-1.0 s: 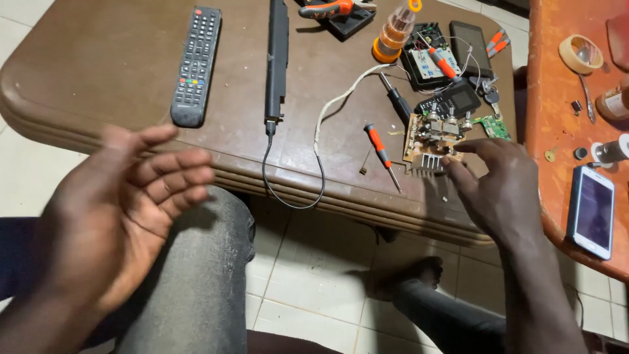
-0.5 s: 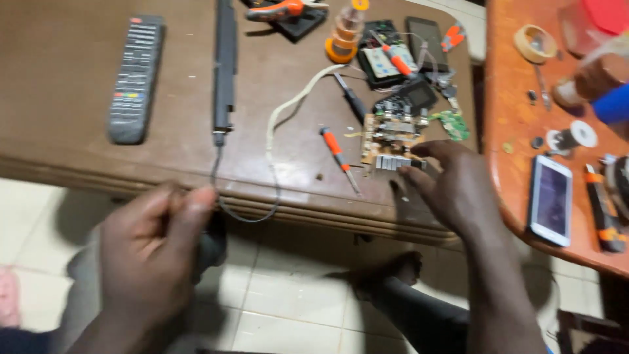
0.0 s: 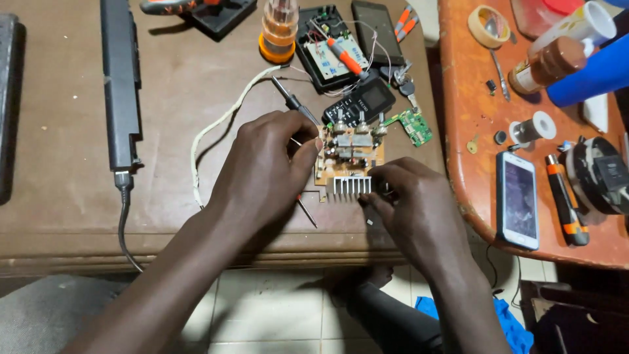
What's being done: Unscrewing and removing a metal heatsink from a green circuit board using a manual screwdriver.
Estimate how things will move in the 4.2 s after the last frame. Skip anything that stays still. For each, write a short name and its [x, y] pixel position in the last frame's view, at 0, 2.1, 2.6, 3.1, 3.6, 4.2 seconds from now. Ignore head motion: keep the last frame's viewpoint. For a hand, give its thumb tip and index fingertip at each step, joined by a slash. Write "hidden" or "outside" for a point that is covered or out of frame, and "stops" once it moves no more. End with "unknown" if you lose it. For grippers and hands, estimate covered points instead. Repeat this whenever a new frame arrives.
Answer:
circuit board with metal heatsink: [351, 160] [353, 114] [348, 123] [341, 124] stops
left hand: [312, 144]/[314, 139] [334, 155]/[321, 89] [330, 157]/[322, 97] [330, 160]/[319, 103] [333, 162]/[324, 111] [327, 154]/[325, 113]
right hand: [365, 197]/[369, 178] [380, 233]/[377, 229] [362, 188]/[365, 189] [354, 186]/[358, 185] [356, 187]/[359, 183] [377, 181]/[380, 180]

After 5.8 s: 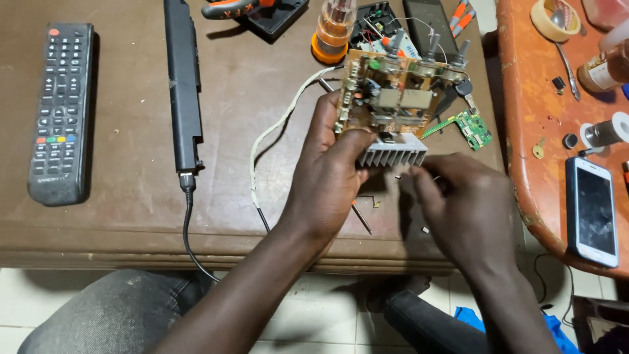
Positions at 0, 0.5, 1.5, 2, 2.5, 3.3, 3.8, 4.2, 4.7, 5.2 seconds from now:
circuit board with metal heatsink: [395, 104] [419, 133] [428, 139] [396, 107] [357, 74] [433, 131] [341, 77] [281, 36] [269, 49] [344, 106]
black-handled screwdriver: [325, 86] [325, 86] [325, 86] [325, 86] [325, 86] [325, 86] [325, 86] [325, 86] [346, 116] [466, 111]
small metal clip: hidden hidden hidden [432, 159] [404, 173] stops
left hand: [373, 134]/[373, 98] [399, 155]/[401, 127] [402, 158]/[404, 140] [366, 121]/[373, 106] [314, 76]/[331, 77] [442, 173]/[426, 107] [353, 78]/[340, 44] [205, 22]/[210, 20] [184, 12]/[215, 14] [298, 56]/[327, 80]
right hand: [417, 172]/[418, 167] [418, 168]/[421, 164] [433, 177]/[435, 173] [437, 160]/[441, 158] [414, 170]/[413, 162] [468, 150]/[469, 138] [469, 165]/[471, 153] [530, 185]/[528, 183] [354, 129]/[362, 108] [515, 119]/[478, 115]

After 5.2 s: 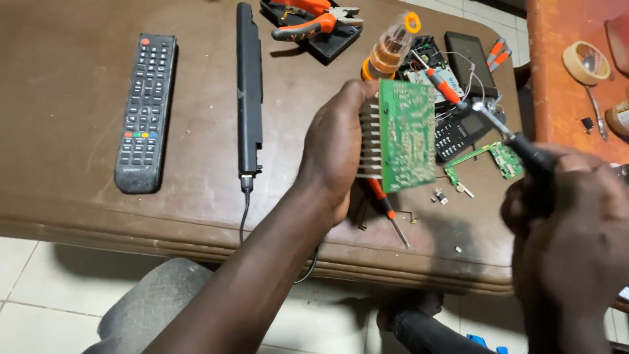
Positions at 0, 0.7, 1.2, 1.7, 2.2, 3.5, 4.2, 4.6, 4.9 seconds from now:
circuit board with metal heatsink: [403, 135] [414, 159] [424, 154] [435, 148] [448, 145] stops
black-handled screwdriver: [526, 152] [478, 183] [469, 209] [490, 215] [484, 212] [515, 224] [505, 222] [505, 221] [525, 225]
left hand: [367, 88]/[390, 111] [399, 114]/[412, 123] [428, 128]/[410, 144] [424, 131]/[410, 149] [441, 135]/[420, 150] [442, 133]/[427, 148] [442, 133]/[430, 144] stops
right hand: [558, 160]/[521, 153] [493, 182]/[483, 184] [477, 188]/[447, 219] [450, 203]/[466, 179] [451, 203]/[454, 187] [476, 193]/[480, 178] [487, 190]/[464, 224] [488, 187]/[470, 212] [482, 188]/[483, 177]

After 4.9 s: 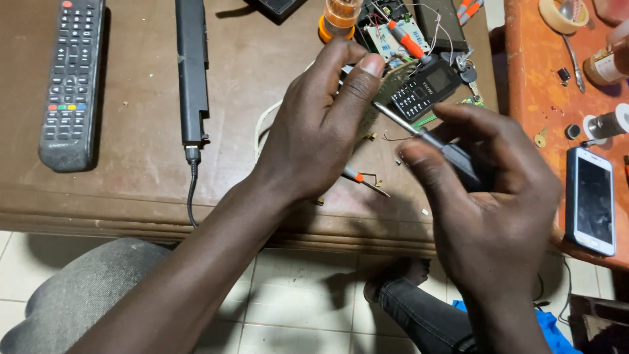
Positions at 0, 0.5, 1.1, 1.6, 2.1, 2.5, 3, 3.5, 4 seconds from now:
circuit board with metal heatsink: [386, 87] [385, 84] [382, 85] [382, 90] [367, 103] [360, 99] [363, 93] [364, 93] [364, 88]
black-handled screwdriver: [439, 148] [424, 145] [439, 142] [441, 139] [441, 141] [416, 162] [423, 157] [410, 163] [397, 157]
left hand: [372, 63]/[370, 82] [373, 61]/[371, 82] [371, 62]/[367, 82] [369, 63]/[366, 86] [348, 45]/[362, 70] [332, 32]/[356, 59] [330, 30]/[350, 63] [343, 41]/[371, 47] [339, 33]/outside
right hand: [428, 131]/[432, 120] [442, 123]/[421, 164] [415, 134]/[438, 125] [418, 135]/[438, 115] [421, 141]/[437, 130] [399, 155]/[408, 150] [404, 150]/[411, 155] [395, 157]/[388, 179] [416, 144]/[398, 137]

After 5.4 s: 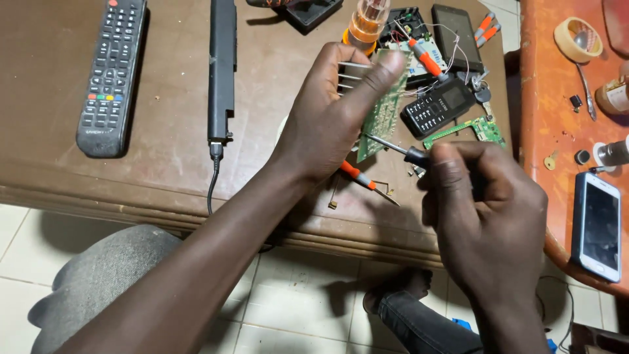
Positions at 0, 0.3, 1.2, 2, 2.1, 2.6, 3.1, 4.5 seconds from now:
circuit board with metal heatsink: [381, 108] [393, 97] [392, 100] [393, 102] [391, 101] [391, 98] [394, 96] [387, 98]
black-handled screwdriver: [420, 157] [449, 156] [431, 157] [441, 163] [434, 162] [431, 158] [440, 155] [431, 160]
left hand: [392, 63]/[369, 79] [383, 113]/[379, 75] [388, 116]/[381, 81] [387, 115]/[377, 84] [385, 112]/[376, 81] stops
right hand: [437, 149]/[433, 155] [452, 146]/[460, 149] [435, 164]/[435, 168] [413, 168]/[441, 149] [444, 151]/[447, 174] [430, 153]/[436, 157] [415, 165]/[443, 140] [420, 162]/[430, 153]

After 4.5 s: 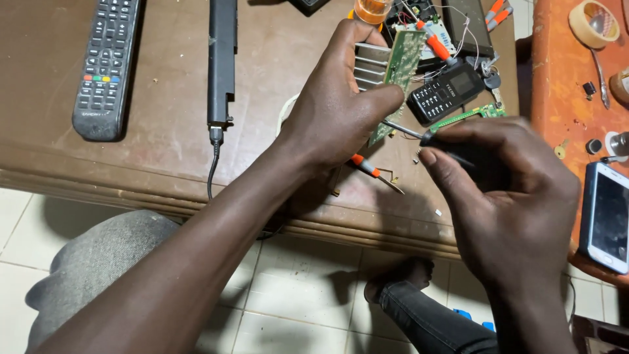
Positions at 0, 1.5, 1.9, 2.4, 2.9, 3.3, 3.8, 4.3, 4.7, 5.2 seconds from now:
circuit board with metal heatsink: [398, 79] [401, 83] [415, 93] [430, 102] [430, 105] [430, 106] [427, 105] [416, 106] [396, 94] [429, 115]
black-handled screwdriver: [442, 145] [476, 136] [477, 150] [456, 156] [454, 158] [455, 158] [455, 158] [478, 155] [452, 155] [483, 132]
left hand: [391, 94]/[384, 61] [393, 91]/[384, 63] [408, 104]/[402, 73] [420, 127]/[420, 86] [419, 125]/[417, 90] [422, 124]/[418, 90] [418, 118]/[415, 88] [412, 109]/[405, 86] [399, 96]/[386, 73] [428, 138]/[423, 97]
right hand: [431, 147]/[442, 138] [462, 137]/[487, 127] [434, 138]/[435, 146] [421, 148]/[419, 159] [416, 157]/[419, 147] [424, 156]/[424, 150] [421, 147]/[419, 154] [443, 156]/[440, 151] [436, 160]/[439, 161] [441, 122]/[441, 128]

